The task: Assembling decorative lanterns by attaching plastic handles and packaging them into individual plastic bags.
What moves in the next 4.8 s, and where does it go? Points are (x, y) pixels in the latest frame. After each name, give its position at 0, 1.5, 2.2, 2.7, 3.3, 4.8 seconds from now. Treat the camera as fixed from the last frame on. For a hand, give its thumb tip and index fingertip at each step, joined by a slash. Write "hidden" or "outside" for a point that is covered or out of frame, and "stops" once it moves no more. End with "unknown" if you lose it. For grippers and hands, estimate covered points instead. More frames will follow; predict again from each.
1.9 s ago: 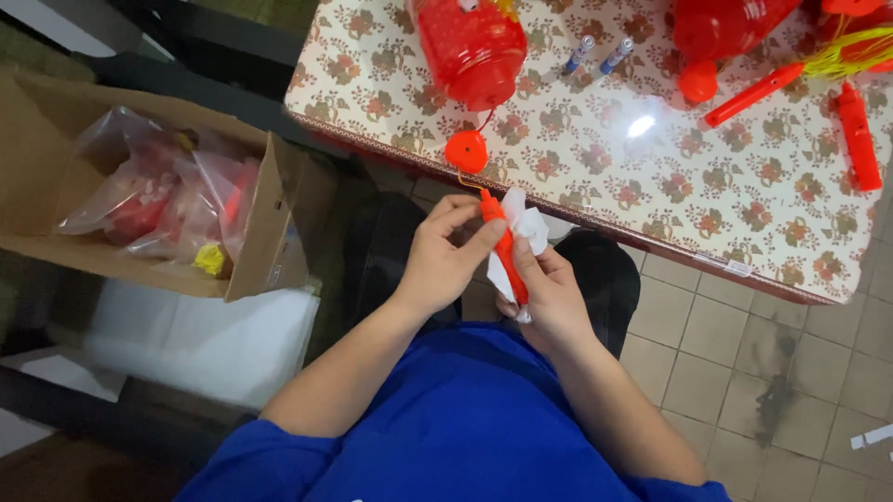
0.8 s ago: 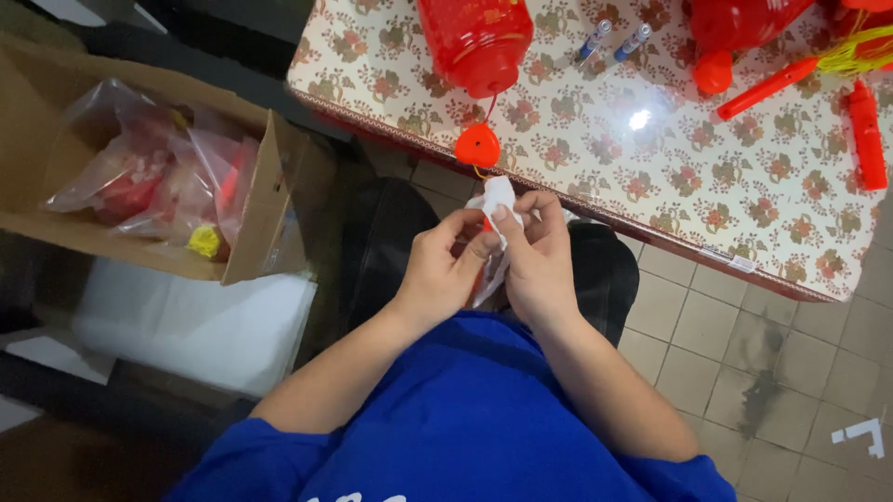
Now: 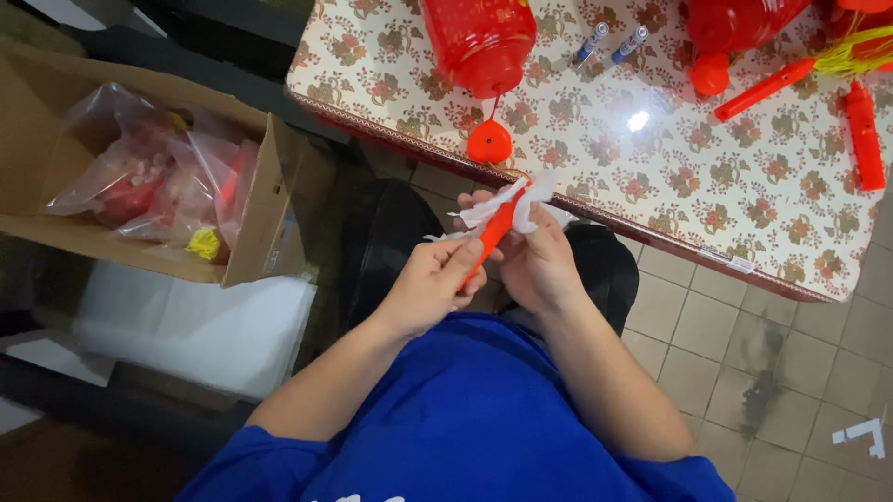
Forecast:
orange-red plastic lantern handle: (491, 234) (505, 196) (510, 207) (511, 223) (506, 214) (498, 210)
white tissue: (508, 209) (495, 195) (500, 203) (516, 244) (509, 249) (519, 276)
left hand: (481, 238)/(484, 276) (477, 241)/(487, 207) (485, 238)/(485, 212) (501, 188)/(509, 180) (509, 174)/(512, 159) (499, 166)/(492, 169)
right hand: (519, 197)/(490, 198) (498, 199)/(493, 210) (513, 198)/(494, 206) (520, 203)/(480, 216) (515, 208)/(495, 241) (520, 275)/(513, 261)

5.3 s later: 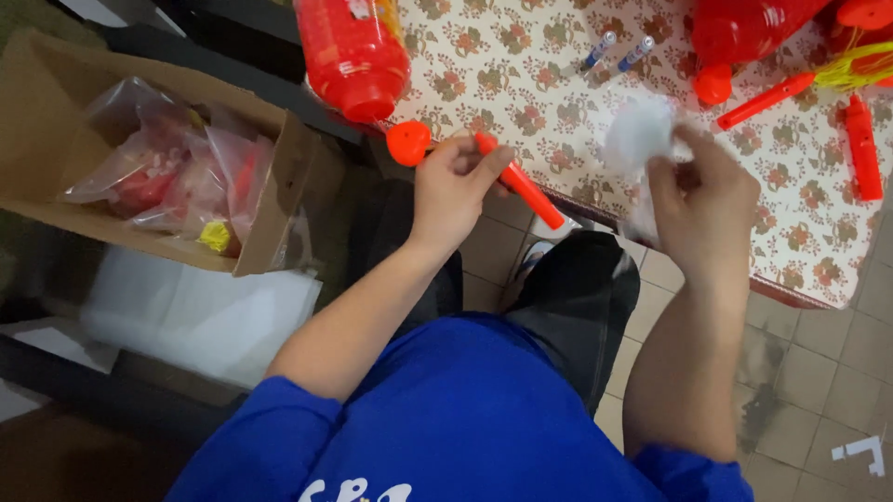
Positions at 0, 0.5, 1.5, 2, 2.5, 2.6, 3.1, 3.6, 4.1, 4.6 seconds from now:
red plastic lantern: (353, 49) (353, 49) outside outside outside outside (488, 23) stops
orange-red plastic lantern handle: (522, 184) (594, 144) (639, 153) (639, 155) (637, 157) (637, 159) (635, 174) stops
white tissue: (640, 146) (666, 87) stops
left hand: (507, 150)/(500, 153) (565, 150)/(554, 118) (518, 62)/outside (514, 60)/outside (512, 55)/outside (513, 57)/outside (520, 115)/(516, 49) (510, 126)/(513, 66) (345, 302)/(336, 290) (293, 345)/(290, 328)
right hand: (664, 161)/(673, 129) (608, 167)/(608, 144) (638, 165)/(648, 139) (640, 166)/(649, 138) (639, 167)/(650, 141) (634, 164)/(651, 143) (547, 172)/(548, 142) (546, 173)/(549, 147) (395, 277)/(363, 276) (290, 329)/(284, 323)

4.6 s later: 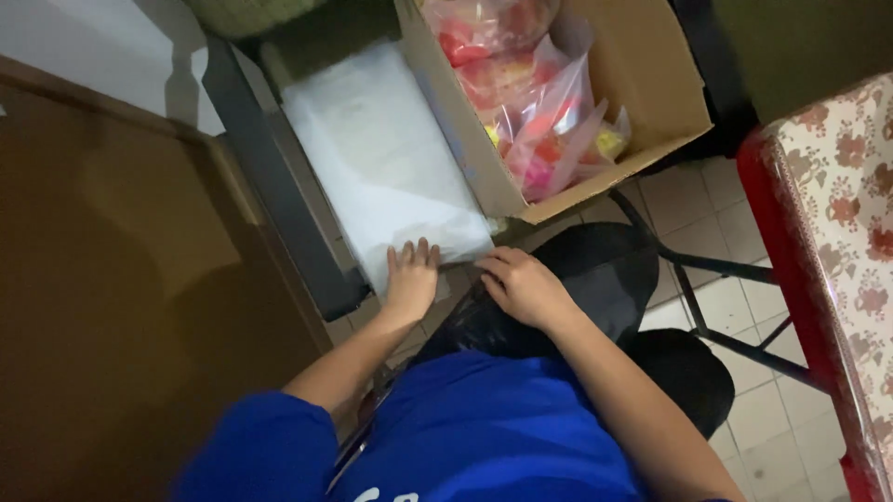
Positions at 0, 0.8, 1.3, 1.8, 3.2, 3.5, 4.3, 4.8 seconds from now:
clear plastic bag: (388, 167) (435, 315) (548, 199) (622, 274) (747, 407) (727, 403) (782, 453) (645, 335)
left hand: (428, 265)/(434, 248) (461, 341)/(448, 336) (547, 231)/(526, 166) (603, 260)/(602, 250) (760, 370)/(743, 386) (742, 377)/(703, 378) outside outside
right hand: (484, 275)/(477, 263) (536, 280)/(532, 250) (668, 309)/(648, 272) (697, 355)/(687, 351) (783, 429)/(768, 469) (781, 435)/(794, 447) (810, 371)/(810, 363) (780, 344)/(691, 293)

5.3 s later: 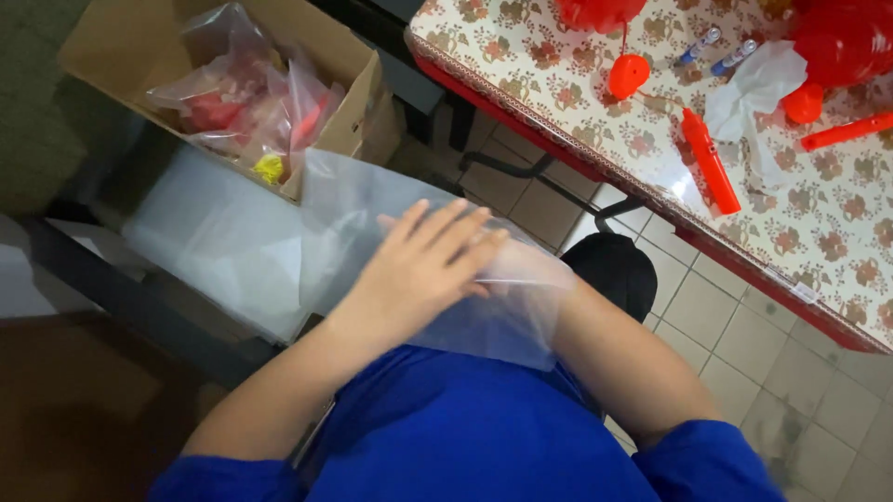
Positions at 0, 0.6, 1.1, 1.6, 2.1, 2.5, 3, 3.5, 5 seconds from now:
red plastic lantern: (600, 13) (600, 13) (600, 13) (600, 13) (600, 13) (600, 13) outside (606, 128) (572, 164)
clear plastic bag: (426, 265) (418, 271) (415, 267) (444, 277) (423, 254) (427, 232) (423, 177) (454, 173) (479, 188)
left hand: (484, 284)/(502, 237) (402, 264)/(416, 233) (405, 203)/(415, 201) (433, 204)/(437, 218) (389, 184)/(401, 200) (380, 179)/(398, 173) (366, 127)/(379, 128) (407, 110)/(422, 110) (535, 218)/(544, 125)
right hand: (489, 251)/(430, 206) (450, 245)/(404, 238) (518, 256)/(470, 257) (541, 291)/(520, 287) (538, 282)/(505, 272) (563, 24)/outside (585, 29)/outside (632, 191)/(651, 91) (652, 210)/(673, 103)

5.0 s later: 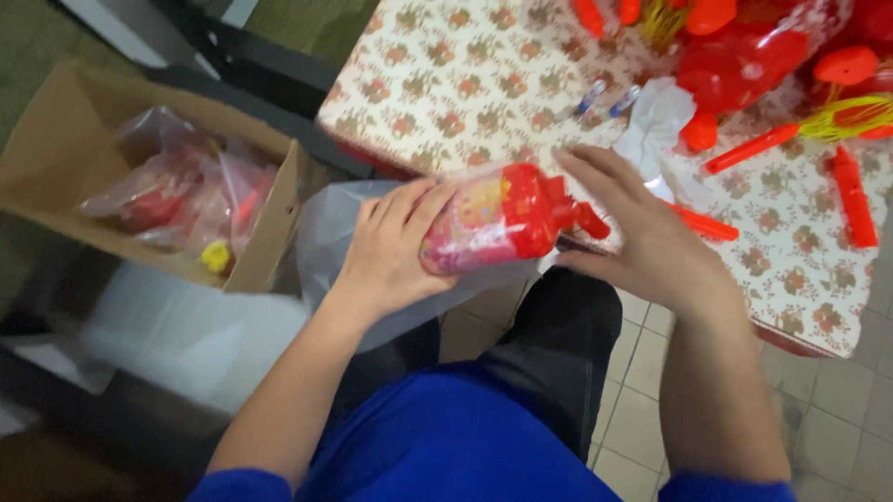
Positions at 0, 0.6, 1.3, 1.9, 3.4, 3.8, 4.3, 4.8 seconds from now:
red plastic lantern: (486, 220) (483, 214) (452, 205) (428, 192) (388, 299) (385, 300) (355, 301) (361, 291)
orange-red plastic lantern handle: (694, 220) (643, 230) (500, 237) (448, 259) (408, 282) hidden hidden hidden
clear plastic bag: (398, 258) (423, 270) (403, 274) (409, 281) (435, 289) (412, 272) (383, 294) (379, 284)
left hand: (461, 275)/(447, 191) (462, 277)/(440, 185) (453, 269)/(395, 185) (455, 267)/(355, 189) (318, 263)/(338, 260) (251, 267)/(266, 262) (229, 281)/(247, 276) (222, 280)/(243, 278)
right hand: (561, 260)/(558, 159) (639, 216)/(635, 210) (500, 244)/(511, 228) (470, 258)/(466, 249) (492, 307)/(509, 236) (510, 260)/(489, 253) (427, 324)/(426, 269) (454, 277)/(447, 284)

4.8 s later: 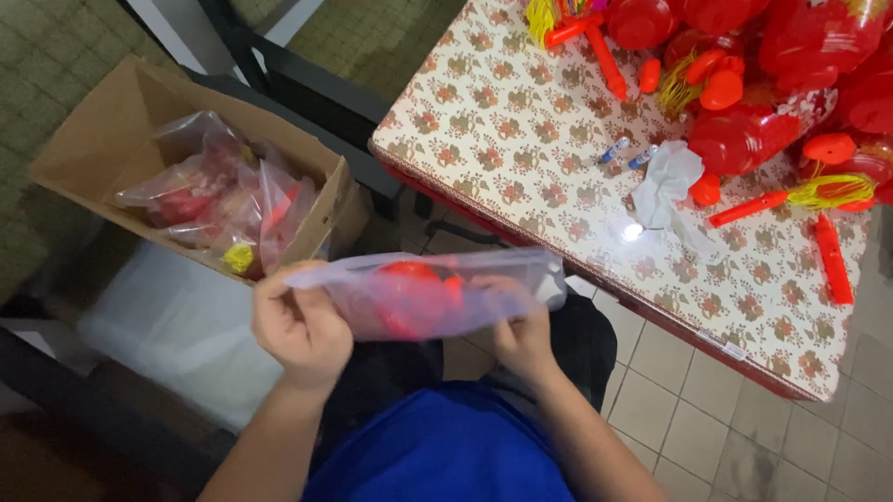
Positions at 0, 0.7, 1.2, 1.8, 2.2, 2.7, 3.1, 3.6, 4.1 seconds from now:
red plastic lantern: (405, 300) (414, 314) (412, 333) (420, 317) (413, 305) (387, 312) (407, 332) (411, 329) (426, 346)
clear plastic bag: (426, 294) (403, 292) (408, 305) (447, 285) (427, 279) (394, 294) (415, 300) (423, 281) (427, 294)
left hand: (294, 274)/(310, 274) (354, 284)/(352, 281) (357, 282)/(367, 300) (359, 287)/(358, 250) (318, 260)/(338, 274) (255, 278)/(278, 283) (282, 285)/(304, 295) (311, 295)/(339, 289) (340, 300)/(337, 333)
right hand: (487, 296)/(480, 303) (517, 300)/(512, 302) (487, 290)/(478, 302) (519, 300)/(511, 320) (562, 282)/(546, 284) (525, 319)/(529, 313) (502, 359)/(508, 284) (477, 318)/(469, 324) (500, 312)/(498, 343)

